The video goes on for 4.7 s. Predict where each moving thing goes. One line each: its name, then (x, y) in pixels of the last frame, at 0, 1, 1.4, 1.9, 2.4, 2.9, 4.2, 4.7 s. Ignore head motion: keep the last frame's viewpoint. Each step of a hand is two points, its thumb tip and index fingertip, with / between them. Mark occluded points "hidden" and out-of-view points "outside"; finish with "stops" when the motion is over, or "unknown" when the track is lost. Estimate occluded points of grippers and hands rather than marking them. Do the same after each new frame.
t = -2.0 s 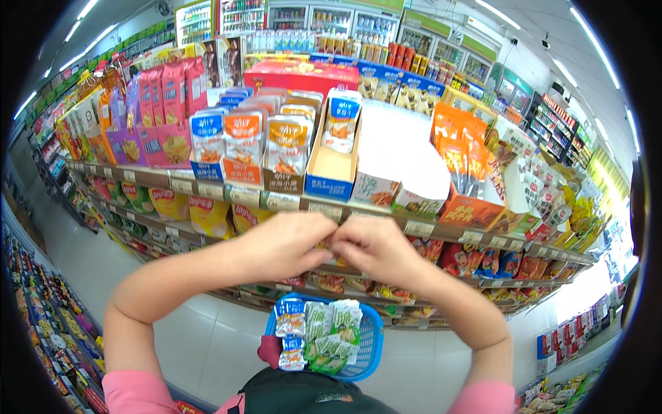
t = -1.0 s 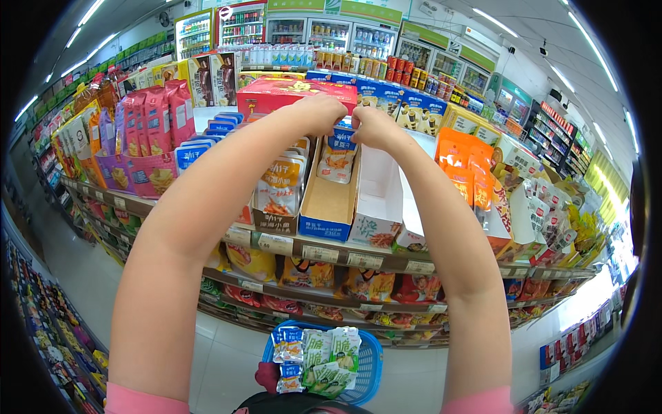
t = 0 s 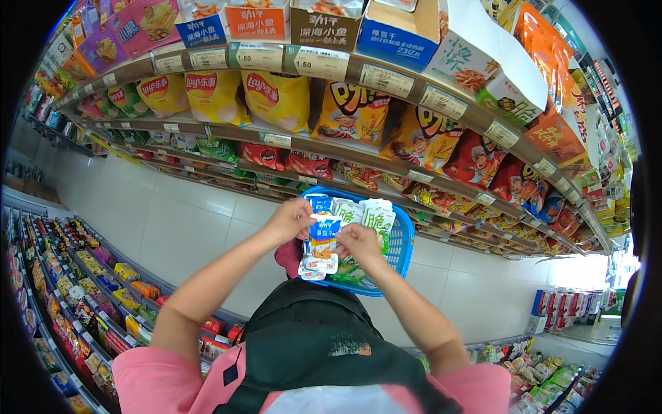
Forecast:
blue and white dried tofu packet: (324, 236) (318, 217) (318, 217) (318, 217) (318, 217) (318, 217) hidden hidden
blue and white dried tofu packet: hidden outside outside outside outside outside (317, 218) (315, 217)
left hand: (315, 220)/(310, 218) (315, 239)/(319, 224) (411, 4)/outside outside outside unknown
right hand: (337, 234)/(337, 237) (339, 242)/(339, 228) (459, 20)/(454, 3) outside outside unknown

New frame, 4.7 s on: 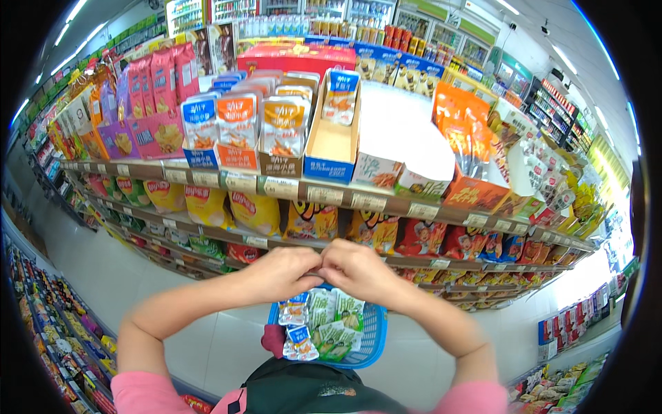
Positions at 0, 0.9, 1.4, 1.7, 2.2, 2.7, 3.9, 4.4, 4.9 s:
blue and white dried tofu packet: (340, 97) (340, 99) (340, 74) (328, 87) (304, 324) (299, 341) stops
blue and white dried tofu packet: hidden hidden (342, 94) (342, 94) (342, 94) (342, 94) (342, 94) (350, 89) (367, 60)
left hand: (318, 282)/(315, 269) (327, 87)/(333, 73) (339, 65)/(342, 49) (321, 100)/(328, 80) (296, 330)/(293, 327) (292, 341)/(287, 338) (328, 82)/(336, 67) (327, 81)/(333, 77) (327, 34)/(326, 32)
right hand: (326, 272)/(331, 268) (364, 82)/(361, 79) (357, 52)/(360, 50) (382, 68)/(383, 68) (313, 310)/(315, 307) (306, 332)/(308, 321) (359, 77)/(355, 68) (361, 83)/(356, 79) (380, 72)/(381, 72)

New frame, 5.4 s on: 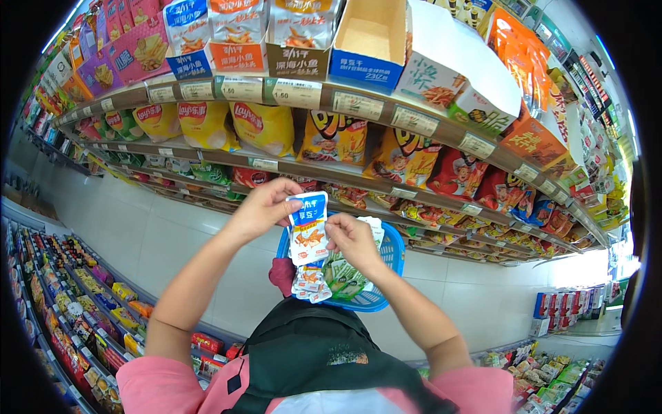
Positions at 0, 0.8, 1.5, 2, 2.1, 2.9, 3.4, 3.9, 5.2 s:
green and white bamboo shoot packet: (346, 277) (346, 277) (351, 275) (363, 279) (378, 276) (505, 28) (462, 38) (510, 67) (510, 67)
green and white bamboo shoot packet: hidden hidden hidden hidden hidden (378, 291) (378, 291) (378, 291) (357, 278)
left hand: (299, 205)/(300, 197) (299, 237)/(299, 226) (349, 284)/(346, 280) (359, 276)/(354, 278) (367, 271)/(362, 273) outside (447, 6)/outside (518, 69)/(529, 52) (362, 275)/(361, 273)
right hand: (327, 226)/(325, 229) (340, 255)/(339, 249) (367, 282)/(374, 277) (376, 279)/(378, 276) (388, 271)/(389, 267) (521, 22)/(522, 18) (487, 21)/(489, 14) (530, 86)/(526, 69) (381, 274)/(381, 271)

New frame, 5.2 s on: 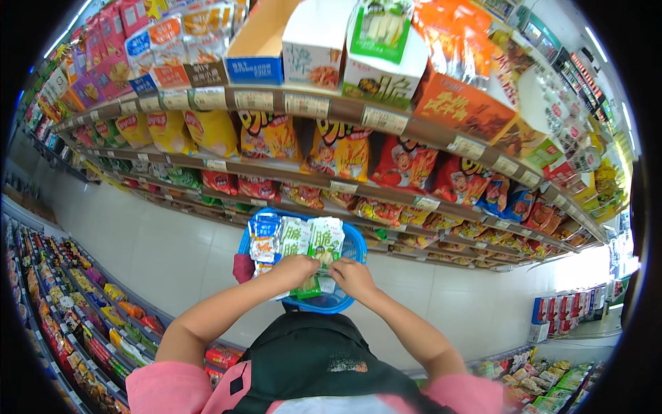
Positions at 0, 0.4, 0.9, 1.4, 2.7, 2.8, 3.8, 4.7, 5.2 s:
green and white bamboo shoot packet: (313, 277) (349, 222) outside (382, 22) (385, 37) (385, 37) (385, 37) hidden hidden
green and white bamboo shoot packet: (326, 243) (326, 243) (326, 243) (326, 243) (326, 243) (326, 243) (327, 269) (396, 12) (379, 31)
left hand: (313, 273)/(312, 271) (344, 216)/(343, 205) outside outside (304, 244)/(305, 237) (301, 248)/(302, 242) (318, 271)/(317, 265) outside outside
right hand: (332, 272)/(333, 270) (379, 216)/(382, 211) outside outside (338, 242)/(336, 241) (334, 247)/(333, 245) (342, 272)/(346, 268) outside outside

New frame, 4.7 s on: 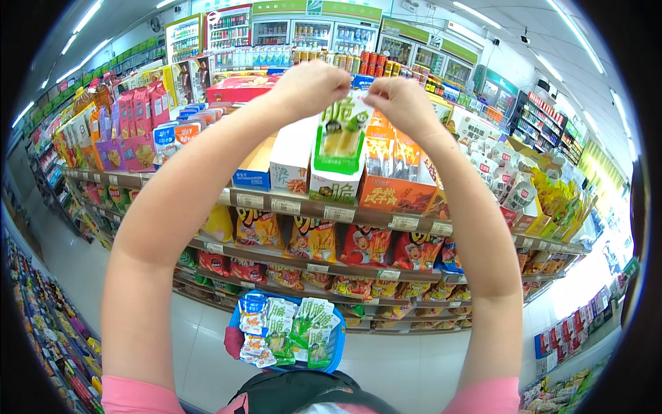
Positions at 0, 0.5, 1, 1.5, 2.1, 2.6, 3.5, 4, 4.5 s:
green and white bamboo shoot packet: (341, 132) (336, 142) (339, 147) (339, 147) (339, 147) (339, 147) (339, 147) (339, 147) hidden
green and white bamboo shoot packet: (322, 343) (322, 343) (322, 343) (322, 343) (314, 342) (303, 343) (299, 338) (322, 229) (340, 134)
left hand: (344, 93)/(339, 89) (336, 108)/(337, 103) (321, 166)/(328, 155) (312, 335)/(312, 330) (306, 333)/(304, 329) (292, 339)/(286, 338) (298, 337)/(297, 334) (312, 204)/(309, 198) (335, 94)/(329, 92)
right hand: (366, 98)/(373, 99) (356, 113)/(361, 112) (362, 174)/(362, 161) (336, 339)/(335, 335) (324, 335)/(324, 326) (305, 335)/(308, 319) (315, 338)/(314, 331) (355, 218)/(361, 214) (361, 105)/(369, 105)

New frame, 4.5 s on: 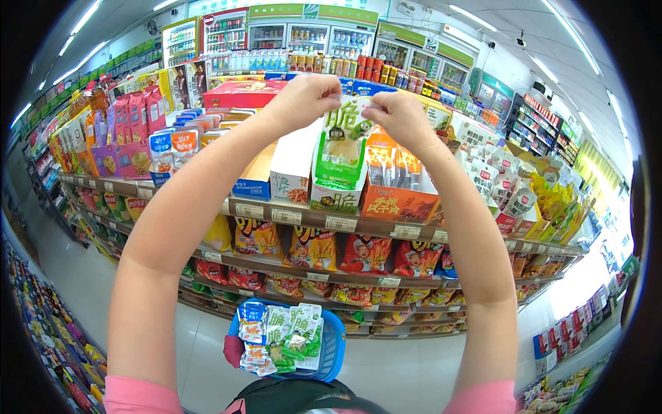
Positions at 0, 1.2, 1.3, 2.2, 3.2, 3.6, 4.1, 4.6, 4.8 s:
green and white bamboo shoot packet: (342, 142) (339, 168) (339, 168) (339, 168) (339, 168) hidden hidden hidden hidden
green and white bamboo shoot packet: (299, 339) (299, 339) (299, 339) (312, 330) (344, 127) (340, 150) (342, 145) (337, 141) (343, 148)
left hand: (338, 102)/(332, 99) (291, 322)/(294, 314) (295, 323)/(298, 313) (305, 320)/(305, 316) (334, 91)/(331, 93) (331, 123)/(329, 118) (324, 208)/(330, 191) (325, 207)/(329, 188) (329, 201)/(335, 184)
right hand: (364, 113)/(372, 112) (322, 329)/(323, 323) (319, 329)/(321, 323) (338, 325)/(340, 322) (374, 99)/(380, 100) (369, 125)/(372, 121) (344, 186)/(339, 189) (341, 176)/(337, 176) (348, 173)/(342, 170)

